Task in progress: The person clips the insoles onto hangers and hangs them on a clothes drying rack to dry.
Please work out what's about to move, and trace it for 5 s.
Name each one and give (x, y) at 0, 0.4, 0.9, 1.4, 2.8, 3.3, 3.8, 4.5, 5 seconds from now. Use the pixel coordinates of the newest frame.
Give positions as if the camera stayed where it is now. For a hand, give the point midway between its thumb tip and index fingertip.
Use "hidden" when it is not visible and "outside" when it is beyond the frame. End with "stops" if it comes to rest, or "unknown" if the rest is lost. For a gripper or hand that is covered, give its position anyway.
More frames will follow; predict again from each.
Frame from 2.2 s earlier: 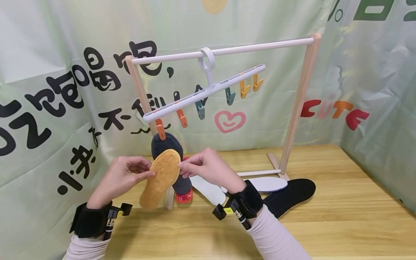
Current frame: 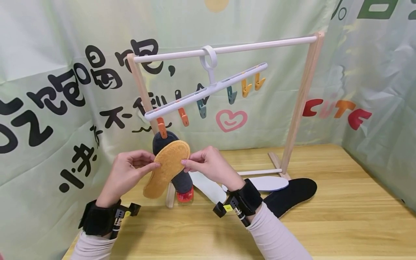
orange insole: (167, 168) (168, 167) (170, 165) (173, 164) (183, 163) (184, 162) (186, 161) (191, 158) (189, 156)
left hand: (161, 164) (162, 163) (162, 161) (166, 164) (176, 164) (178, 164) (181, 162) (187, 158) (185, 157)
right hand: (185, 167) (184, 168) (183, 170) (186, 166) (193, 158) (196, 153) (195, 132) (184, 112) (179, 113)

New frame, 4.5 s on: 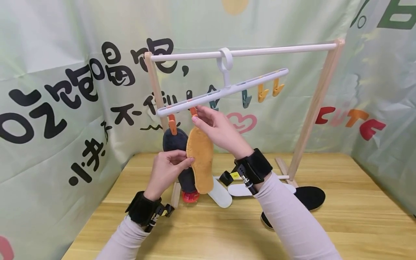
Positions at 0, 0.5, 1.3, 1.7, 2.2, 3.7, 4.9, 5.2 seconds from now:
orange insole: (201, 159) (199, 158) (196, 154) (196, 154) (195, 153) (195, 148) stops
left hand: (196, 159) (194, 158) (191, 156) (191, 155) (190, 154) (191, 159) (197, 169) (199, 172)
right hand: (197, 113) (192, 114) (190, 114) (191, 115) (194, 115) (212, 142) (205, 163) (208, 166)

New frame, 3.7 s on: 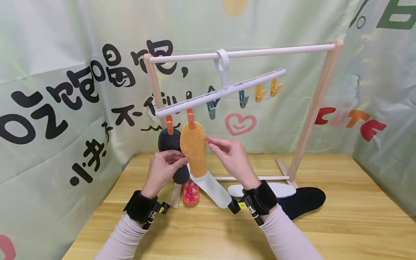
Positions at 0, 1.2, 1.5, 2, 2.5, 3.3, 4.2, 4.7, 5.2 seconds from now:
white textured insole: (211, 186) (211, 186) (211, 186) (211, 186) (211, 186) (213, 186) (211, 191) (212, 193) (214, 198)
left hand: (190, 159) (196, 169) (198, 172) (197, 177) (196, 179) (197, 185) (198, 186) (200, 187) (202, 191)
right hand: (211, 143) (204, 164) (207, 167) (213, 170) (214, 176) (214, 180) (213, 180) (215, 183) (218, 187)

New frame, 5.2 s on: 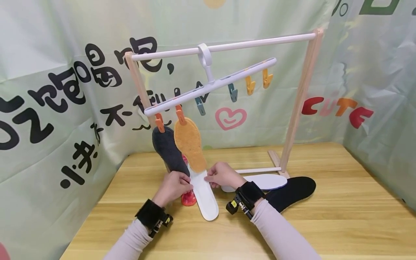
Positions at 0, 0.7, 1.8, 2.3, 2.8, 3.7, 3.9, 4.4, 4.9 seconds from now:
white textured insole: (203, 193) (211, 198) (220, 195) (221, 192) (221, 190) (218, 181) (218, 179) (216, 175) (215, 172)
left hand: (195, 187) (201, 194) (212, 193) (216, 191) (215, 188) (211, 179) (211, 177) (209, 174) (208, 172)
right hand: (210, 182) (218, 190) (226, 185) (228, 183) (228, 182) (227, 175) (227, 174) (226, 171) (226, 169)

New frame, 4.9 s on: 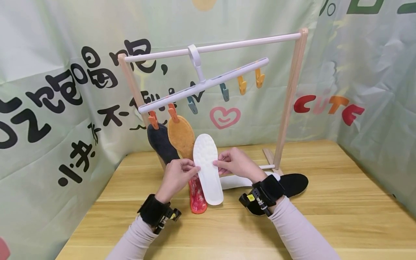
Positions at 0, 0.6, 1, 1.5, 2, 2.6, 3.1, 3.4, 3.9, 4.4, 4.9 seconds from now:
white textured insole: (208, 169) (207, 167) (208, 166) (208, 166) (208, 166) (208, 166) (207, 165) (205, 163) (203, 160) (202, 158) (201, 156)
left hand: (202, 170) (201, 169) (202, 169) (202, 168) (203, 168) (202, 169) (202, 167) (200, 165) (198, 163) (197, 160) (195, 157)
right hand: (219, 167) (218, 166) (218, 165) (218, 165) (218, 165) (218, 165) (218, 164) (217, 162) (216, 147) (211, 125) (201, 110)

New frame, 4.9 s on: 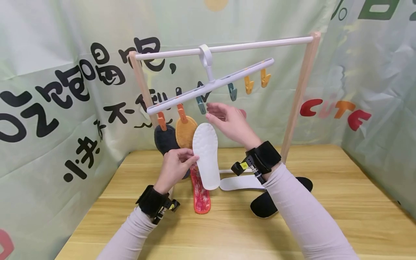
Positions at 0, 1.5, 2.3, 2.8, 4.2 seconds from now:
white textured insole: (207, 156) (205, 151) (203, 150) (202, 149) (204, 145)
left hand: (201, 157) (200, 154) (199, 151) (199, 150) (199, 146)
right hand: (209, 110) (196, 103) stops

